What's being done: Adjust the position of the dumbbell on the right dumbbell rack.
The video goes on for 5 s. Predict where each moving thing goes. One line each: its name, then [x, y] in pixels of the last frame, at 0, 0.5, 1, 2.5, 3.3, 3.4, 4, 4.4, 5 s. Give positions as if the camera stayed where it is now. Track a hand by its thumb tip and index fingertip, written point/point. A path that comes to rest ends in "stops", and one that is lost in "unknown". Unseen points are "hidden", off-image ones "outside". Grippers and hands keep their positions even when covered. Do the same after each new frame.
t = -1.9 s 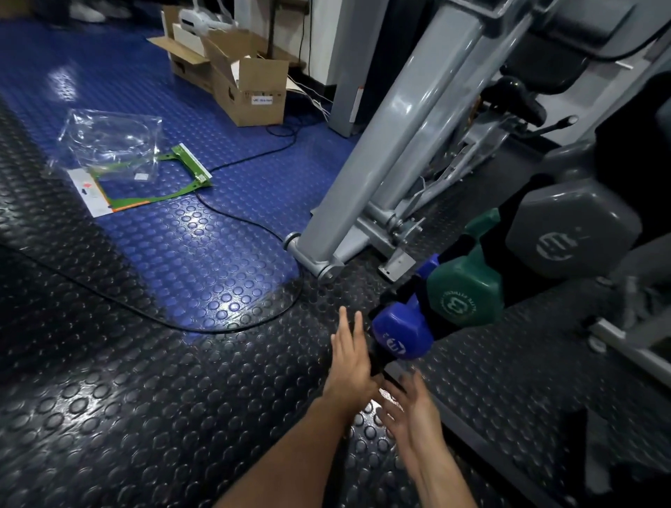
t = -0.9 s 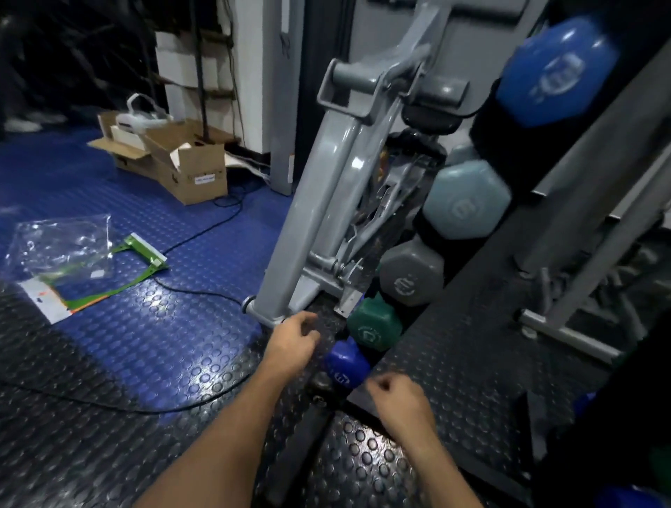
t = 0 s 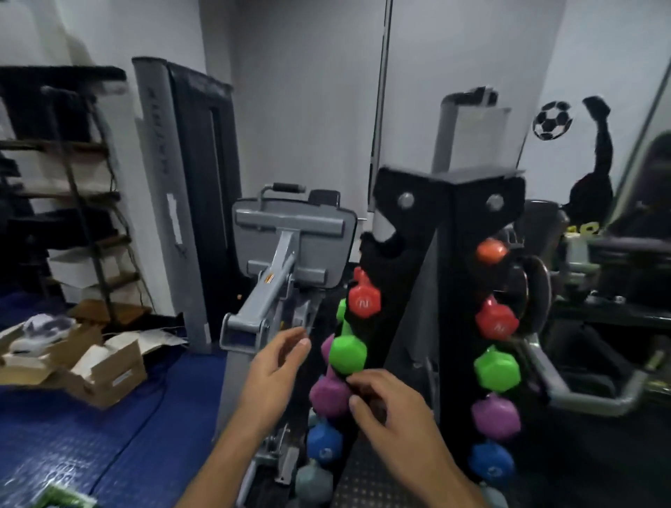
small orange dumbbell: [492, 250] [492, 250] [494, 251] [521, 219] [482, 257] [483, 255] [501, 230] [487, 259] [495, 244]
left hand: [305, 343]/[308, 330] [340, 236]/[346, 237] [355, 260]/[367, 257] [401, 160]/[390, 158] [417, 149]/[398, 148] [415, 152]/[397, 151] [408, 167]/[409, 161] [447, 170]/[412, 162] [447, 169]/[413, 165]
right hand: [352, 396]/[344, 379] [534, 240]/[528, 227] [481, 242]/[489, 243] [531, 238]/[543, 211] [479, 253]/[484, 226] [482, 251]/[487, 227] [504, 244]/[516, 227] [491, 263]/[495, 247] [495, 234]/[492, 217]

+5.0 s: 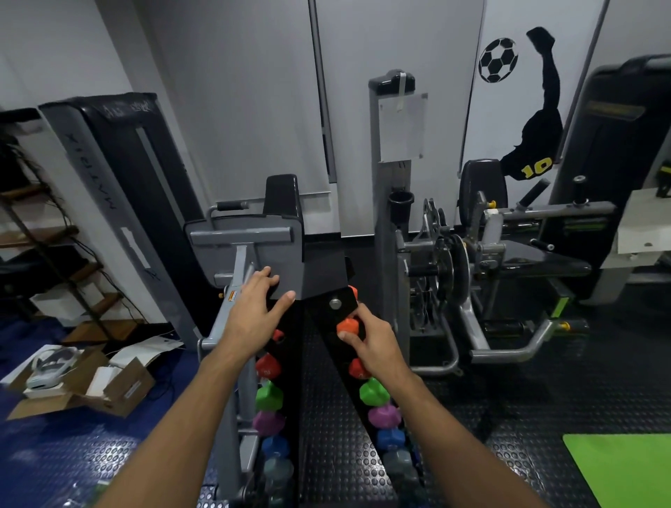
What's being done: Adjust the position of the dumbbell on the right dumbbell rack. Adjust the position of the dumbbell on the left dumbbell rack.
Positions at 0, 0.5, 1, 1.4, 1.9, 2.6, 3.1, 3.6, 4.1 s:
left hand: [292, 291]/[277, 276] [291, 292]/[275, 275] [289, 293]/[276, 274] [270, 289]/[272, 273] [227, 321]/[235, 315] [235, 367]/[235, 367] [249, 374]/[256, 370] [247, 405]/[254, 396] [269, 421]/[278, 419]
right hand: [336, 328]/[342, 304] [341, 338]/[348, 315] [346, 278]/[363, 260] [287, 276]/[298, 258] [279, 288]/[291, 284] [264, 278]/[280, 281] [233, 305]/[235, 297] [241, 352]/[254, 349] [253, 365]/[254, 355]

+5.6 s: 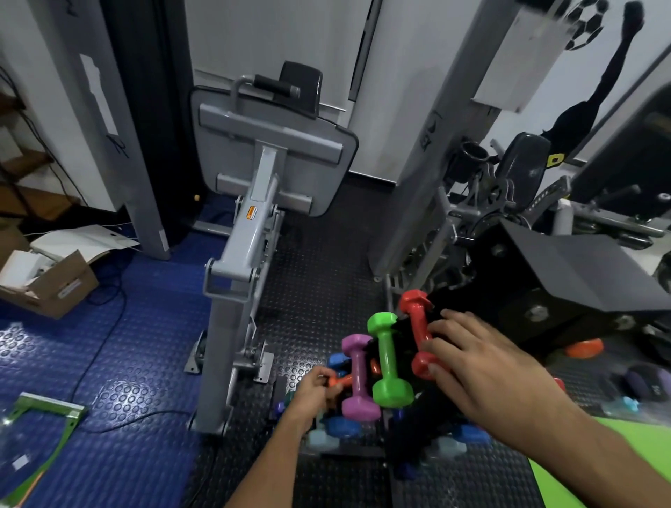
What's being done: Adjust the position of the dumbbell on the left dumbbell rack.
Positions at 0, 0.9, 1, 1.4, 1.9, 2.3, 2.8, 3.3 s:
small orange dumbbell: [345, 380] [370, 334] [402, 317] [511, 313] [504, 335] [499, 336] [502, 341] [532, 360]
left hand: [339, 392]/[336, 382] [379, 348]/[356, 343] [416, 338]/[391, 331] [533, 335]/[504, 326] [529, 357]/[498, 314] [529, 359]/[491, 311] [524, 358]/[499, 306] [576, 332]/[504, 276]
right hand: [434, 363]/[431, 358] [554, 295]/[550, 261] [573, 293]/[560, 270] [614, 326]/[583, 284] [612, 322]/[583, 284] [612, 320]/[584, 278] [618, 324]/[594, 280] [665, 320]/[634, 286]

